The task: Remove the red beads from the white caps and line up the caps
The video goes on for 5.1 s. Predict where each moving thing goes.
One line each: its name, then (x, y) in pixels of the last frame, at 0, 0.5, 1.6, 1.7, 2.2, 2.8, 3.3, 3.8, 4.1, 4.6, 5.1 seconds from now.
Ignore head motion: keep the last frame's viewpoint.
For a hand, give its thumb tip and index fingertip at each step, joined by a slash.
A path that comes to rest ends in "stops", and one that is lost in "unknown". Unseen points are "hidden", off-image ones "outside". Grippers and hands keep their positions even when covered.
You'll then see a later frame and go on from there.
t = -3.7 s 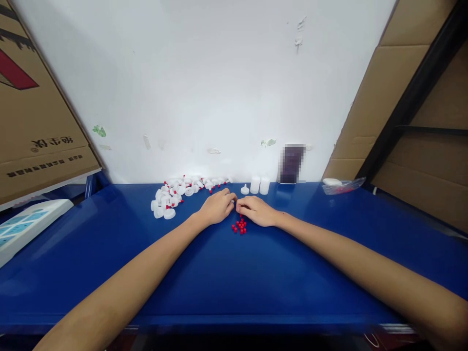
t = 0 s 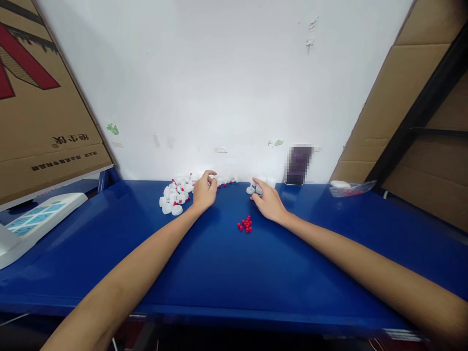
small red bead: hidden hidden (249, 197) (249, 197) (245, 200) hidden hidden hidden (247, 206) (247, 210) (248, 215)
left hand: (213, 180)/(218, 176) (220, 192)/(221, 188) (245, 202)/(249, 200) (244, 201)/(248, 200) (244, 203)/(244, 198) (243, 200)/(246, 203) (242, 201)/(246, 203) (241, 201)/(248, 196) stops
right hand: (255, 195)/(252, 178) (254, 197)/(250, 180) (251, 200)/(249, 198) (249, 201)/(249, 201) (245, 199)/(244, 204) (245, 197)/(247, 203) (246, 197)/(248, 204) (248, 201)/(251, 205) (247, 207)/(255, 210) (247, 207)/(255, 213) (249, 210)/(252, 215)

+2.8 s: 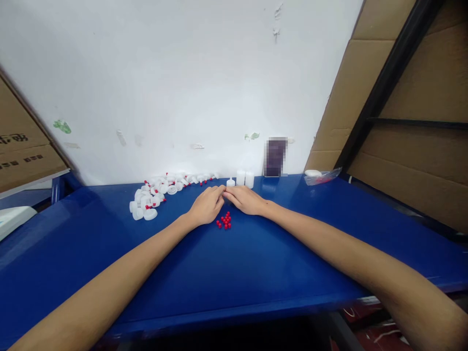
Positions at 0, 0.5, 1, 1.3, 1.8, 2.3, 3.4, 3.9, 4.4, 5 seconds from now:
white plastic cap: hidden hidden (223, 194) (222, 194) (222, 195) (221, 196) (221, 186) (217, 183) (234, 178) (232, 178)
small red bead: hidden hidden hidden (227, 202) (227, 207) (227, 212) (227, 214) (227, 214) hidden hidden
left hand: (223, 197)/(225, 200) (222, 198)/(226, 199) (221, 198)/(228, 193) (221, 198)/(226, 191) (220, 198)/(225, 191) (221, 198)/(225, 192) (217, 196)/(220, 177) (216, 197)/(218, 174) (215, 196)/(216, 189) (212, 195)/(212, 187)
right hand: (224, 194)/(227, 200) (225, 193)/(227, 201) (227, 198)/(231, 201) (227, 204)/(235, 206) (227, 203)/(236, 209) (229, 207)/(232, 211) (231, 203)/(215, 188) (230, 207)/(215, 185) (233, 197)/(230, 176) (232, 196)/(231, 175)

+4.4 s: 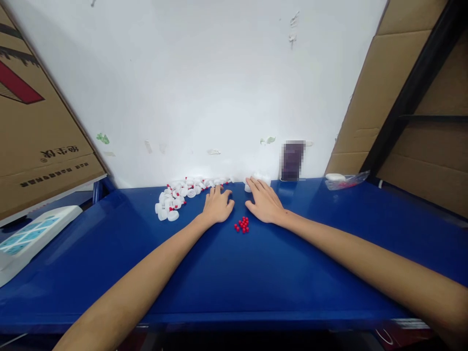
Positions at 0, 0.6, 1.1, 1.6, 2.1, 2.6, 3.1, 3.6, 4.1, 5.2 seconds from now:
white plastic cap: hidden hidden hidden hidden (218, 183) (225, 190) (231, 194) (242, 199) (244, 200) (248, 200)
small red bead: hidden hidden hidden hidden hidden hidden (226, 195) (238, 200) (240, 200) (243, 201)
left hand: (231, 198)/(232, 192) (229, 198)/(228, 190) (226, 197)/(226, 191) (224, 198)/(225, 193) (224, 196)/(221, 188) (226, 196)/(223, 200) (227, 197)/(227, 198) (237, 202)/(238, 199) (238, 203)/(238, 201) (243, 202)/(241, 206)
right hand: (249, 200)/(245, 179) (248, 199)/(247, 178) (248, 200)/(244, 183) (247, 200)/(241, 193) (246, 202)/(242, 200) (246, 202)/(241, 200) (247, 201)/(242, 199) (239, 205)/(236, 198) (243, 205)/(241, 200) (245, 202)/(248, 204)

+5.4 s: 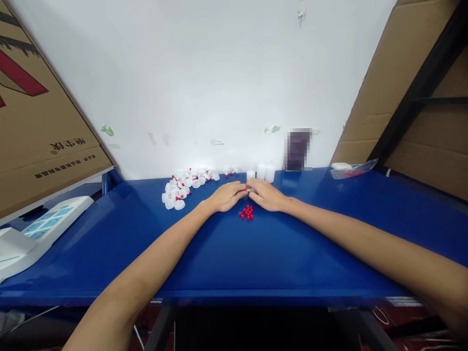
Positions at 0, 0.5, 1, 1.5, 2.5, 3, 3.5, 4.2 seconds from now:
left hand: (248, 192)/(245, 197) (244, 187)/(238, 195) (245, 188)/(240, 196) (239, 178)/(231, 187) (238, 205)/(233, 207) (241, 204)/(238, 209) (243, 203)/(239, 209) (247, 205)/(242, 211)
right hand: (250, 192)/(250, 194) (246, 190)/(245, 194) (246, 192)/(246, 194) (245, 188)/(249, 192) (246, 189)/(241, 189) (247, 190)/(241, 184) (251, 189)/(248, 191) (251, 190)/(245, 190)

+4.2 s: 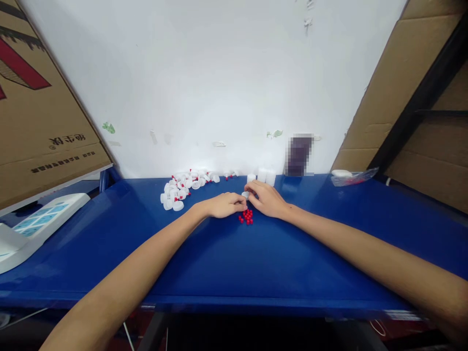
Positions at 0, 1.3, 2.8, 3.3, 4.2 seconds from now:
white plastic cap: (245, 194) (245, 180) (250, 176) stops
left hand: (247, 209)/(241, 214) (235, 192)/(229, 200) (223, 188)/(226, 179) (222, 188)/(227, 185) (222, 191)/(226, 191)
right hand: (251, 194)/(245, 193) (251, 195)/(242, 177) (251, 195)/(239, 177) (250, 195)/(238, 184) (249, 196)/(239, 191)

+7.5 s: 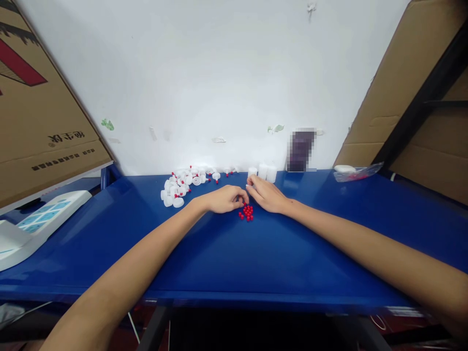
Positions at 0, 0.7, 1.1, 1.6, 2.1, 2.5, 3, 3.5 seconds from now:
white plastic cap: hidden hidden (249, 187) (247, 181) (251, 176) (251, 173) (250, 174) (253, 167)
white plastic cap with red bead: hidden hidden hidden hidden (221, 177) (228, 180) (228, 181) (232, 186)
left hand: (241, 205)/(246, 207) (245, 208)/(245, 209) (244, 201)/(242, 204) (223, 185)/(223, 175) (223, 186)/(224, 181) (229, 188)/(230, 185) (229, 188)/(230, 188) (231, 191)/(231, 189)
right hand: (248, 187)/(250, 189) (249, 188)/(249, 190) (248, 190)/(245, 189) (251, 186)/(245, 176) (251, 181)/(252, 157) (249, 177)/(250, 159) (251, 179)/(248, 160) (246, 187)/(242, 188)

